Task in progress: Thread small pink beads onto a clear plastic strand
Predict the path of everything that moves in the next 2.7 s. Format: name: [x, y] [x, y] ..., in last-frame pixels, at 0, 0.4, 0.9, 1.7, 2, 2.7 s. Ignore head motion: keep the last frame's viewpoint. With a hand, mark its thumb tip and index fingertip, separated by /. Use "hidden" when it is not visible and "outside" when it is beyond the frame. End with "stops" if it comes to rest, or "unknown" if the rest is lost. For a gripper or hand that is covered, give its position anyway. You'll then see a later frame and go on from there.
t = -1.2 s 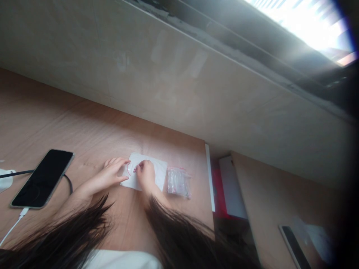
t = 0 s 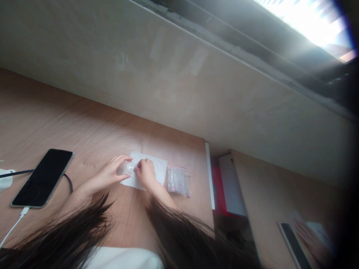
right hand: [138, 167]/[138, 167] [139, 159]/[140, 161] [138, 165]/[137, 165] [139, 168]/[138, 168] [137, 162]/[136, 162] [140, 171]/[137, 169]

